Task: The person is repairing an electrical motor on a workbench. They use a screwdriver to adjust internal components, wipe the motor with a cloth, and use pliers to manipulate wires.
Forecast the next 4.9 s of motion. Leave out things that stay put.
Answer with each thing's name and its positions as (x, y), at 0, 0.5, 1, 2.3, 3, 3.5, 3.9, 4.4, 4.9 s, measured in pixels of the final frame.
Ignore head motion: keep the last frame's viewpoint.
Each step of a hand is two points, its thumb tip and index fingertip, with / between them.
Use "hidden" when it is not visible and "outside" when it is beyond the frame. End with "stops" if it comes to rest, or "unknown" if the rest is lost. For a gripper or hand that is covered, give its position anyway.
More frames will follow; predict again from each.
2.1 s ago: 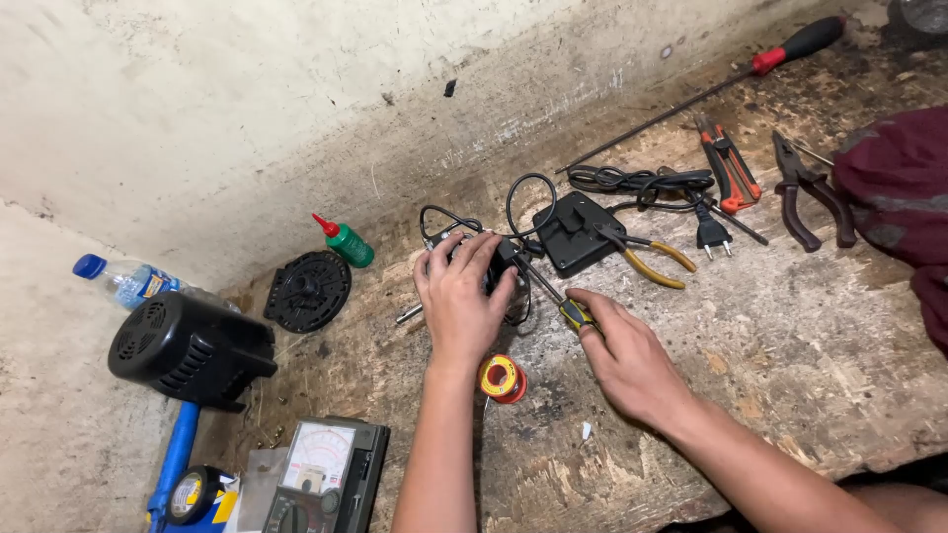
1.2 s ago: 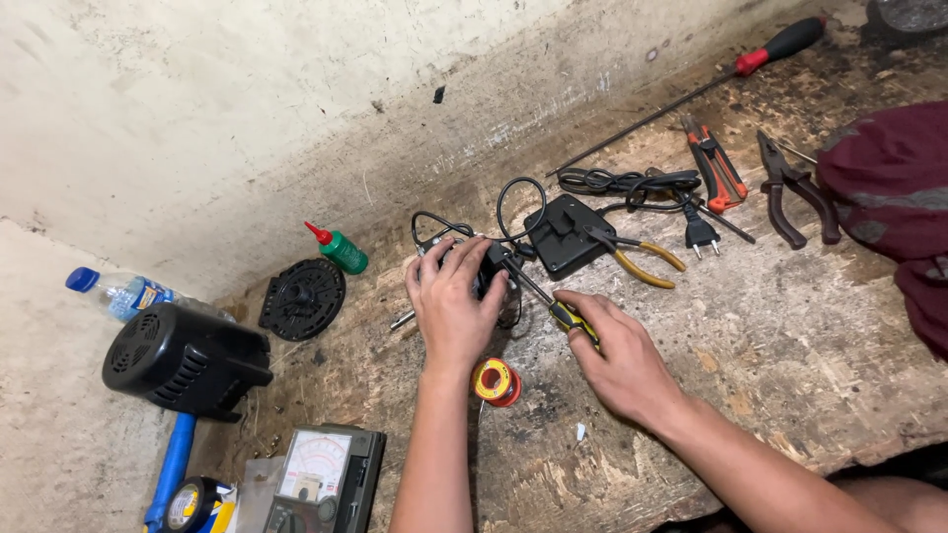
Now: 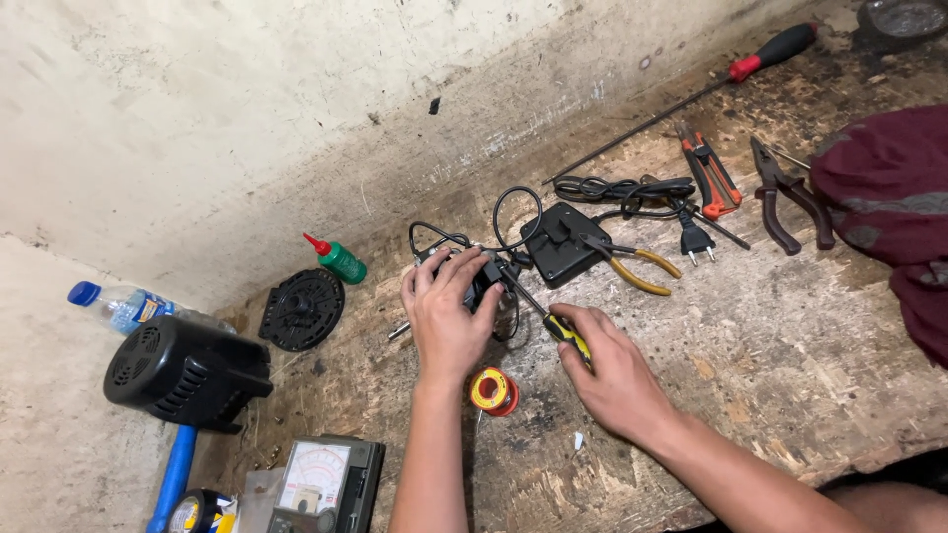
yellow and black screwdriver: (555, 324) (555, 323) (557, 328) (550, 319) (547, 308) (541, 302) (543, 305) (545, 299) (539, 295)
left hand: (503, 284)/(486, 257) (504, 281)/(485, 256) (510, 291)/(491, 264) (500, 281)/(485, 252) (499, 279)/(485, 251) (498, 277)/(484, 250) (494, 276)/(474, 245) stops
right hand: (562, 348)/(550, 309) (566, 347)/(552, 311) (562, 356)/(553, 311) (549, 317)/(551, 305) (552, 321)/(548, 305) (539, 326)/(537, 306) (548, 328)/(553, 302) (549, 267)/(542, 311) (553, 303)/(552, 278)

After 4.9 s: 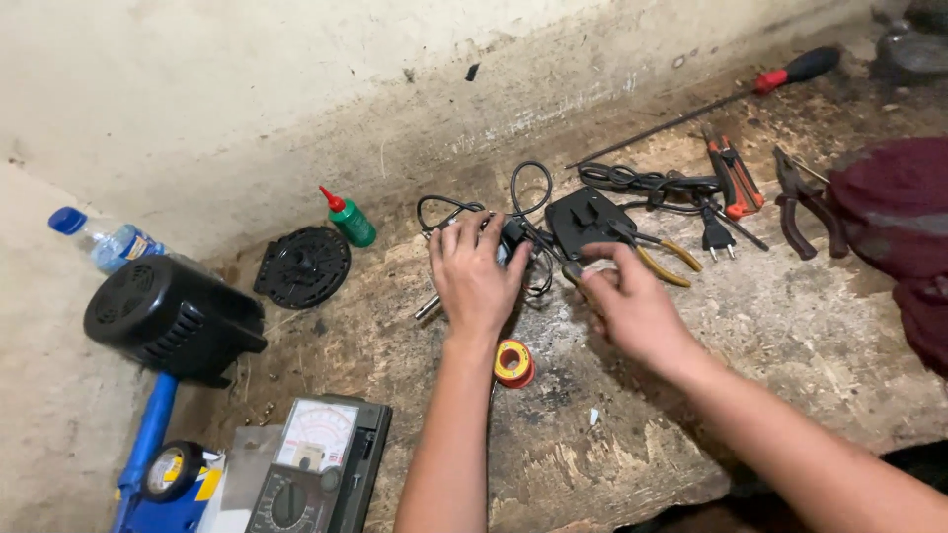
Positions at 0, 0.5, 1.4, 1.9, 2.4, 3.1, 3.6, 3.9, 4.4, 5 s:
yellow and black screwdriver: (575, 272) (576, 271) (595, 172) (591, 219) (606, 183) (632, 176) (639, 171) (617, 180) (624, 207) (624, 207)
electric motor with wires: (496, 253) (491, 256) (487, 256) (495, 252) (500, 248) (482, 257) (469, 255) (474, 252) (473, 256) (472, 261)
left hand: (528, 249)/(503, 219) (528, 249)/(502, 221) (523, 252)/(507, 225) (525, 247)/(503, 214) (528, 241)/(509, 223) (532, 281)/(454, 200) (509, 286)/(416, 217) (511, 296)/(427, 233) (510, 294)/(427, 233) (503, 302)/(423, 231)
right hand: (590, 282)/(587, 258) (590, 273)/(593, 242) (601, 195)/(609, 160) (594, 224)/(590, 207) (615, 200)/(615, 172) (631, 199)/(647, 173) (642, 183)/(648, 157) (601, 220)/(576, 206) (556, 271)/(555, 265) (555, 260)/(558, 261)

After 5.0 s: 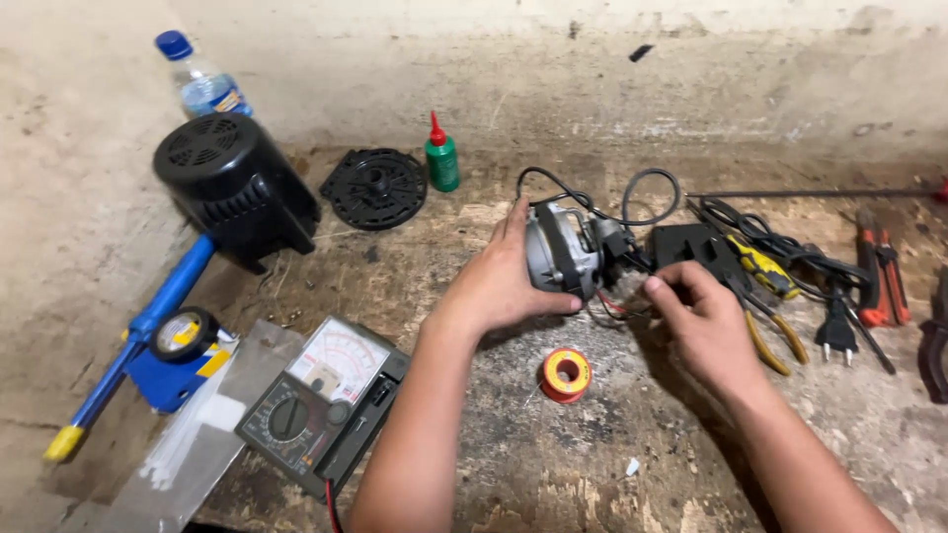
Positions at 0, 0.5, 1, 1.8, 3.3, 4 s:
electric motor with wires: (569, 250) (570, 252) (645, 267) (693, 313) (624, 273) (582, 288)
left hand: (590, 308)/(525, 197) (589, 324)/(527, 209) (613, 335)/(619, 200) (695, 391)/(668, 230) (562, 213)/(600, 242) (550, 206)/(566, 247)
right hand: (648, 284)/(648, 286) (636, 285)/(632, 237) (757, 253)/(745, 231) (766, 254)/(764, 246) (748, 266)/(687, 227) (645, 294)/(668, 292)

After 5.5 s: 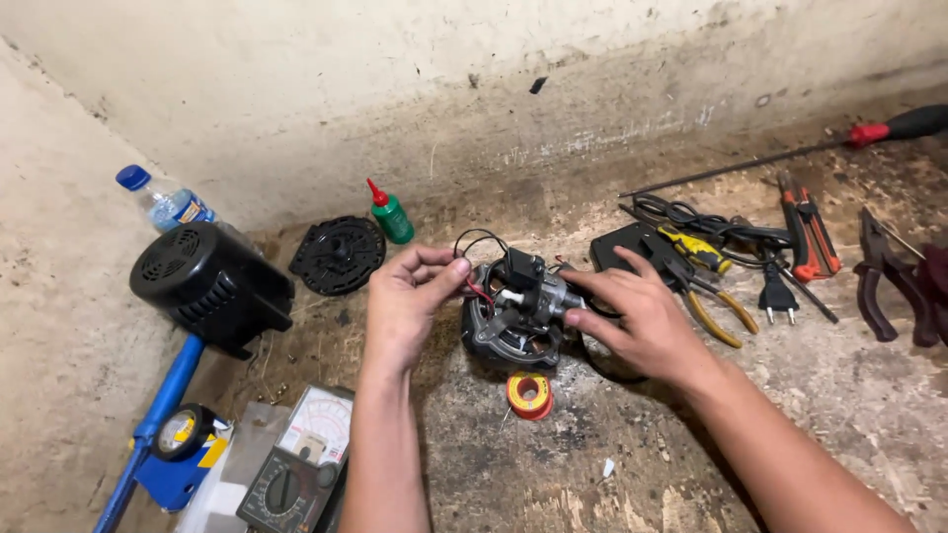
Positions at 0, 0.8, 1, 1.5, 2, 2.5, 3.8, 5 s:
left hand: (461, 264)/(455, 253) (482, 290)/(472, 282) (466, 293)/(456, 290) (455, 311)/(459, 285) (493, 294)/(477, 284) (488, 305)/(485, 288) (490, 303)/(492, 266) (502, 300)/(501, 283)
right hand: (567, 317)/(564, 275) (560, 321)/(560, 277) (565, 319)/(563, 273) (561, 313)/(561, 272) (574, 316)/(566, 273) (574, 321)/(567, 279) (572, 325)/(570, 285) (583, 328)/(577, 282)

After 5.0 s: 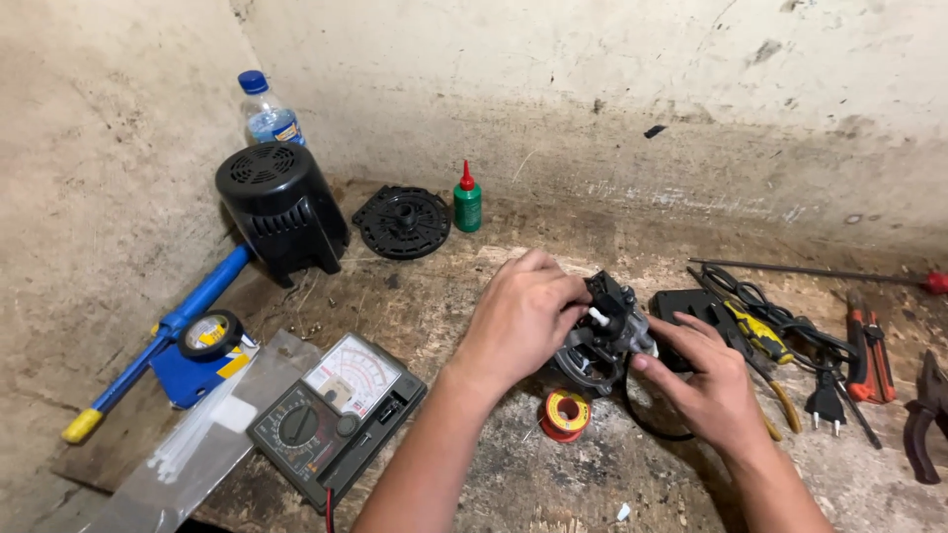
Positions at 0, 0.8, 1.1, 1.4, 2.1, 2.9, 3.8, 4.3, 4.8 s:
left hand: (586, 315)/(591, 298) (576, 313)/(584, 281) (579, 319)/(573, 290) (584, 313)/(574, 283) (569, 320)/(581, 307) (569, 312)/(570, 298) (577, 306)/(591, 268) (577, 295)/(574, 277) (559, 295)/(566, 286)

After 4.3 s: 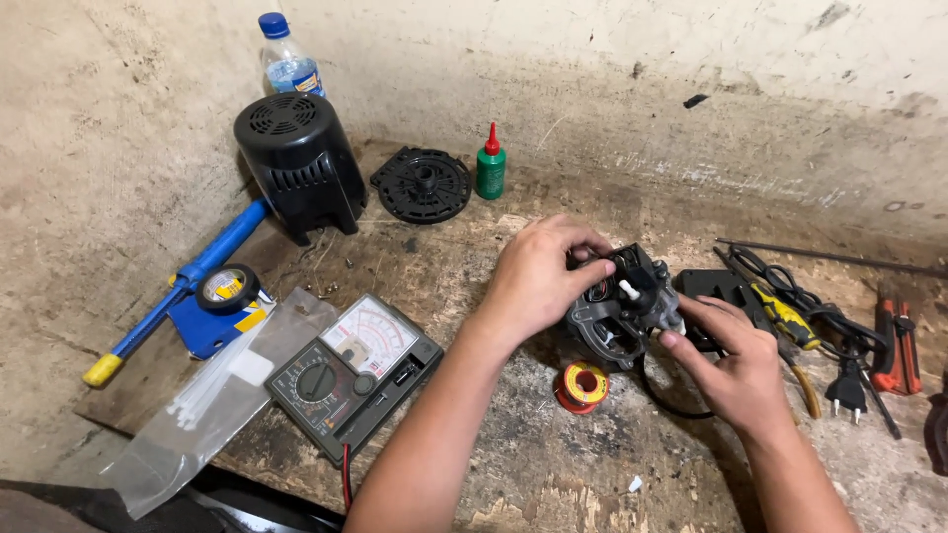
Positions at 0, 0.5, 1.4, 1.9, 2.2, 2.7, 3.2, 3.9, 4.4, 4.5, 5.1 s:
yellow and black screwdriver: (779, 311) (779, 311) (779, 311) (779, 311) (779, 311) (779, 311) (779, 311) (779, 311) (777, 315) (775, 314) (805, 347)
left hand: (609, 269)/(607, 251) (591, 269)/(598, 260) (610, 263)/(608, 255) (610, 269)/(606, 262) (619, 242)/(607, 206) (630, 367)/(614, 247) (631, 364)/(614, 245) (626, 371)/(610, 250) (615, 260)/(612, 262) (609, 249)/(596, 243) (623, 245)/(585, 230)
right hand: (666, 342)/(675, 299) (664, 340)/(674, 299) (663, 342)/(674, 301) (662, 341)/(672, 300) (663, 345)/(672, 303) (701, 312)/(681, 294) (687, 322)/(687, 318) (732, 320)/(699, 305) (771, 326)/(790, 322) (772, 327)/(786, 317) (841, 341)/(875, 317)

